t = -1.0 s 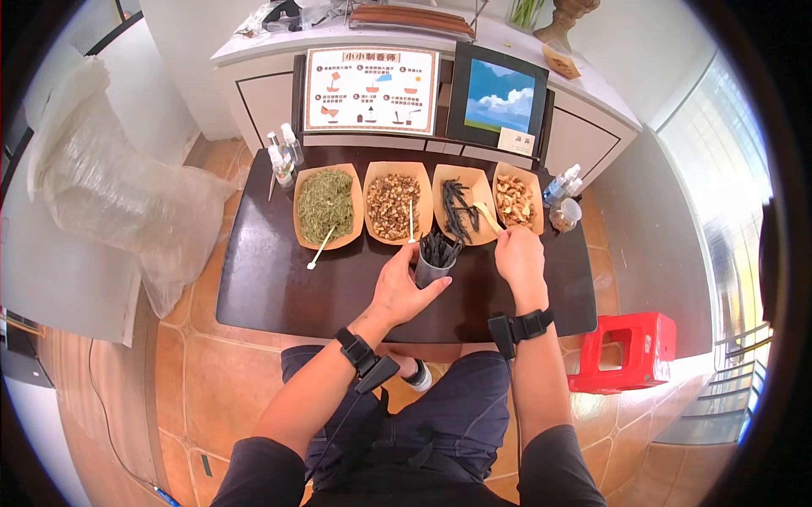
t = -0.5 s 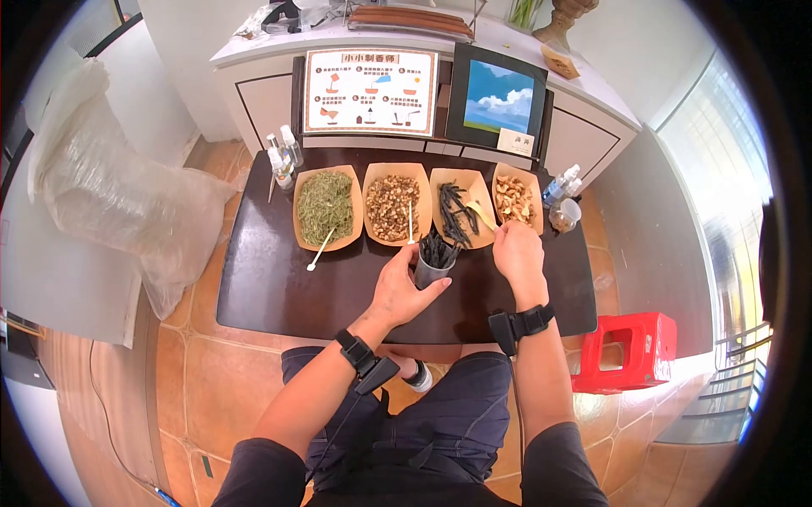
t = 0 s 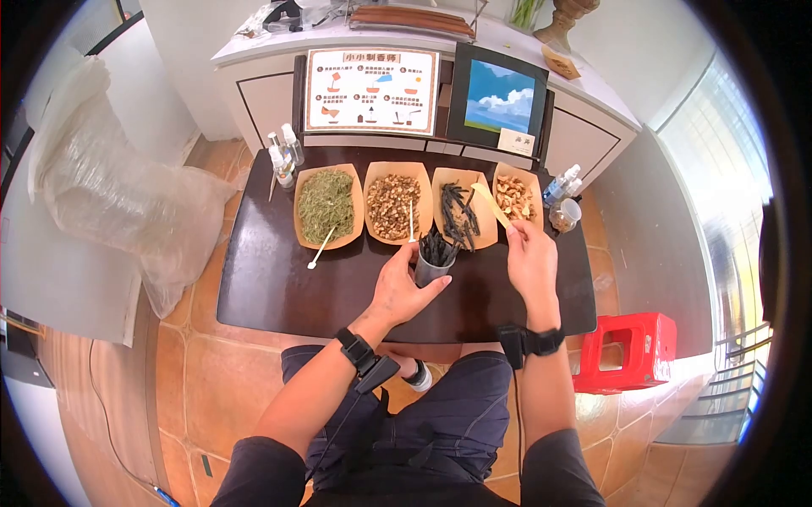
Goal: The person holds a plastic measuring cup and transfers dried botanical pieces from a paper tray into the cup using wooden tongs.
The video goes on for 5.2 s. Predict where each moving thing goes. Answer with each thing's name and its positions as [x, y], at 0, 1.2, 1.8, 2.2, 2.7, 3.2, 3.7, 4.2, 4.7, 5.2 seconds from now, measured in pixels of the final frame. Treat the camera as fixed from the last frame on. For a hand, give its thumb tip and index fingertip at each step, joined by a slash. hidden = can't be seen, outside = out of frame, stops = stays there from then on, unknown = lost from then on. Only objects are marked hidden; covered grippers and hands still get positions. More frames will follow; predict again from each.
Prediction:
wooden tongs: [492, 205] [486, 239] [496, 221] [491, 223] [482, 244] [482, 251] [472, 215] [491, 224] [492, 244] [487, 237]
right hand: [512, 230]/[512, 227] [512, 268]/[513, 259] [509, 232]/[513, 238] [508, 237]/[510, 242] [513, 268]/[511, 263] [509, 273]/[509, 269] [487, 229]/[491, 233] [512, 243]/[512, 236] [514, 272]/[515, 263] [505, 250]/[507, 251]

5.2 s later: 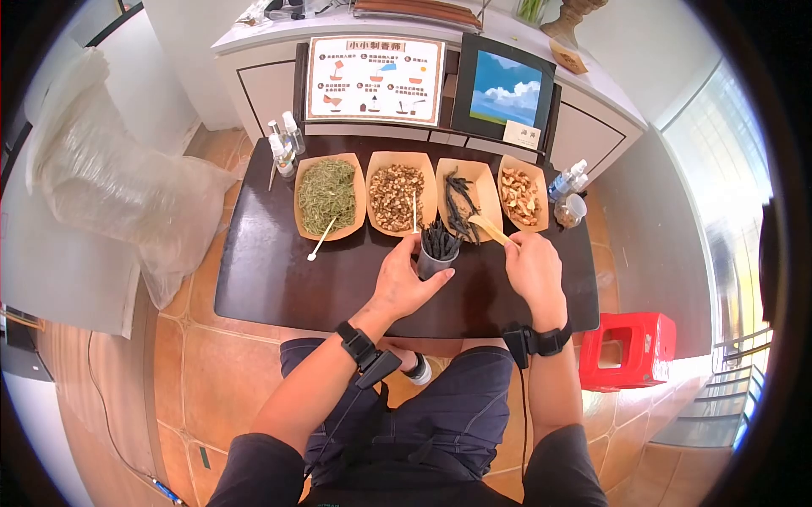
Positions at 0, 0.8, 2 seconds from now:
wooden tongs: [492, 231] [475, 224] [472, 258]
right hand: [510, 245]/[512, 246] [498, 256]/[499, 246] [494, 285]/[495, 275]

